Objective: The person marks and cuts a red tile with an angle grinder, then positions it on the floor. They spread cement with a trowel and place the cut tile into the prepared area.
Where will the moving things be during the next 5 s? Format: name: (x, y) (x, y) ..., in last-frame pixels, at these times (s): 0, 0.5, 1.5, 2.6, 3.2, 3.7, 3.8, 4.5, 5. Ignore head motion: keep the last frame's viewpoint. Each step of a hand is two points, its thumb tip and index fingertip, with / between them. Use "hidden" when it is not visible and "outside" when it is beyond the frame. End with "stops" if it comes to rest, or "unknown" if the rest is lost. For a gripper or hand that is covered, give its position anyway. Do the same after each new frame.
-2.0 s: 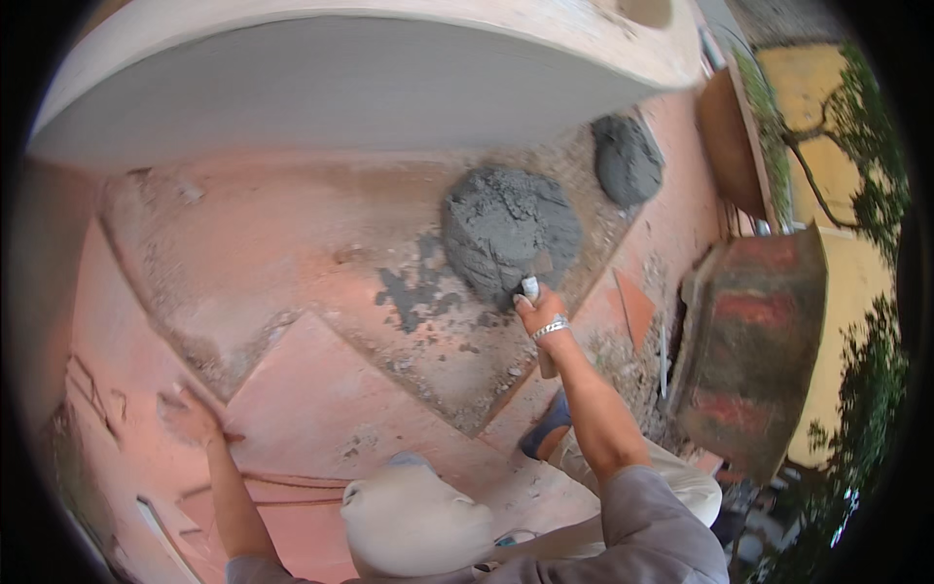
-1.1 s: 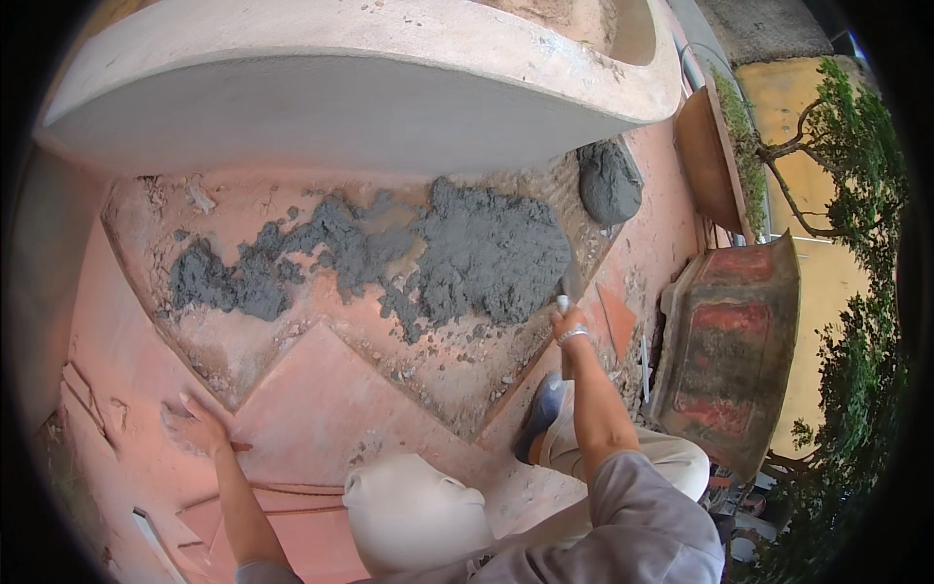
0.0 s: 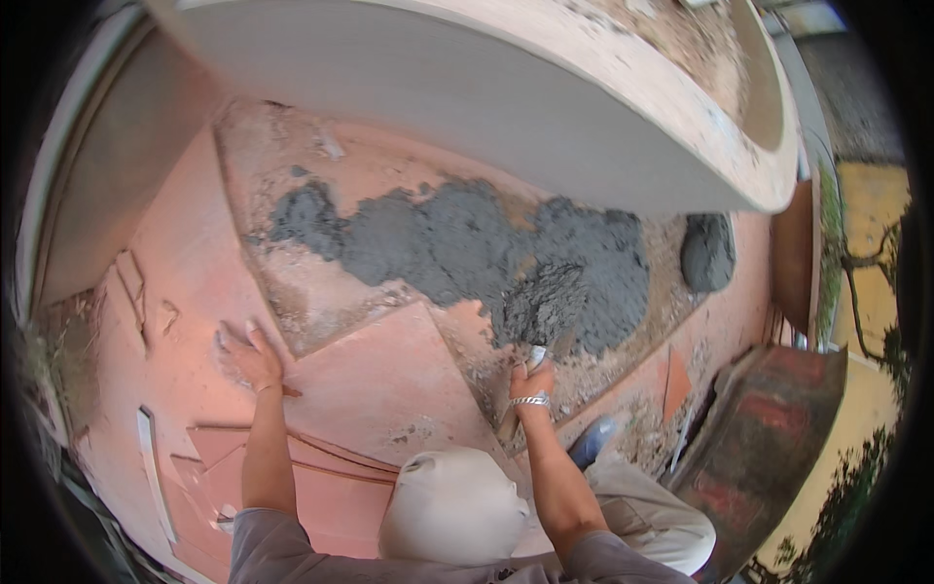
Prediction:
metal trowel with wooden handle: (540, 347) (375, 242) (546, 281) (339, 164) (306, 133) (374, 271) (384, 306) (608, 337) (568, 340)
left hand: (250, 324)/(218, 324) (255, 324)/(224, 324) (261, 325)/(225, 324) (271, 326)/(232, 324) (272, 323)/(233, 322) (267, 323)/(228, 321) (266, 323)/(228, 321) (252, 322)/(221, 321) (254, 325)/(222, 324)
right hand: (518, 364)/(534, 361) (384, 283)/(405, 269) (525, 300)/(540, 294) (361, 187)/(377, 171) (321, 149)/(329, 136) (403, 291)/(406, 279) (418, 321)/(421, 311) (584, 355)/(596, 362) (543, 355)/(558, 356)

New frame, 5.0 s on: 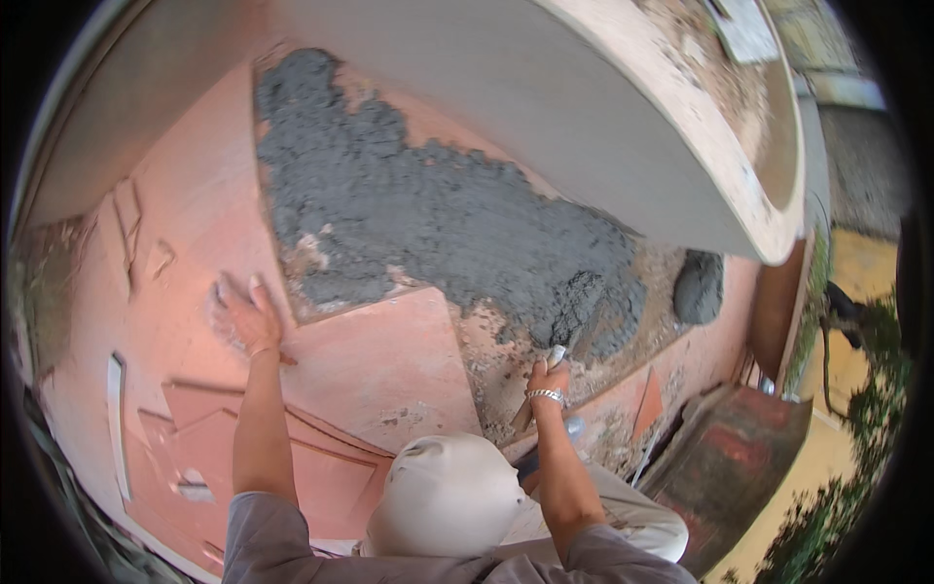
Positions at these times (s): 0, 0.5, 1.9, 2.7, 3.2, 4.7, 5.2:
metal trowel with wooden handle: (562, 346) (394, 276) (477, 199) (534, 282) (404, 254) (381, 114) (331, 118)
right hand: (536, 356)/(549, 360) (409, 313)/(422, 299) (471, 222)/(494, 221) (519, 296)/(533, 304) (419, 296)/(435, 282) (387, 150)/(406, 140) (336, 146)/(347, 139)

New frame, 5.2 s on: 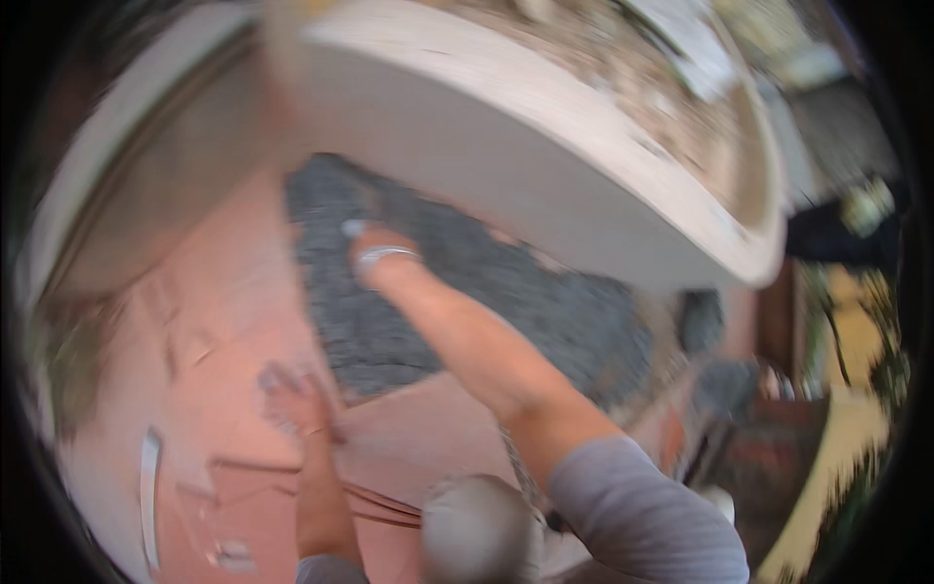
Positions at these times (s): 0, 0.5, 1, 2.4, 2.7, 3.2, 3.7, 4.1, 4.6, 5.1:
metal trowel with wooden handle: (358, 219) (563, 349) (584, 367) (359, 209) (395, 227) (398, 274) (437, 381) (460, 401) (526, 381) (569, 408)
right hand: (365, 245)/(373, 237) (545, 371)/(563, 366) (561, 387)/(578, 382) (354, 238)/(376, 229) (390, 257)/(412, 245) (427, 299)/(431, 293) (471, 399)/(474, 391) (468, 429)/(484, 411) (530, 411)/(548, 401) (552, 432)/(565, 434)

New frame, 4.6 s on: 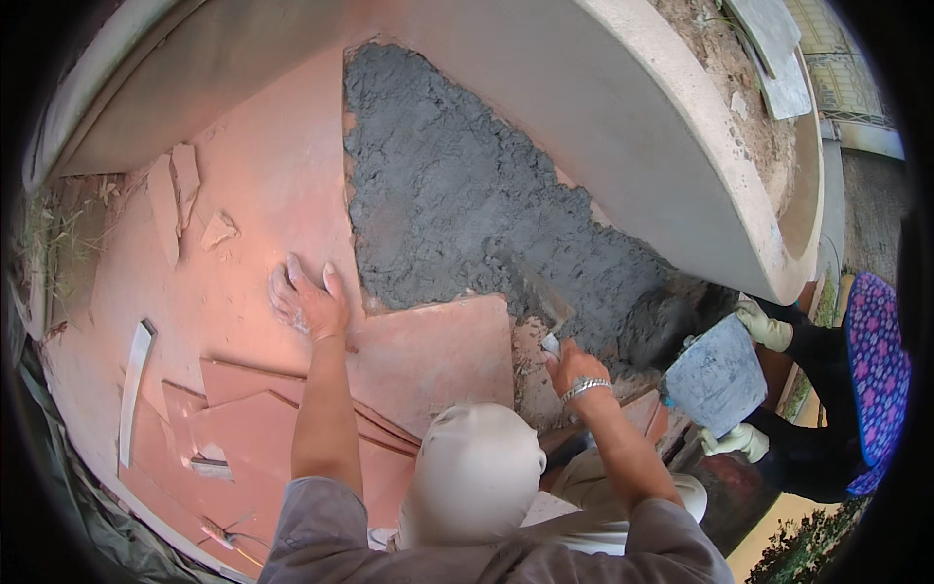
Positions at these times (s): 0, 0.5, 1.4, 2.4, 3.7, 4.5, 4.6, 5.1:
metal trowel with wooden handle: (552, 327) (581, 365) (576, 288) (496, 231) (485, 165) (480, 142) (499, 134) (524, 153)
right hand: (549, 358)/(567, 353) (561, 385)/(570, 390) (554, 315)/(570, 320) (489, 228)/(476, 249) (484, 204)/(503, 191) (491, 180)/(514, 172) (496, 178)/(518, 170) (558, 161)/(574, 159)

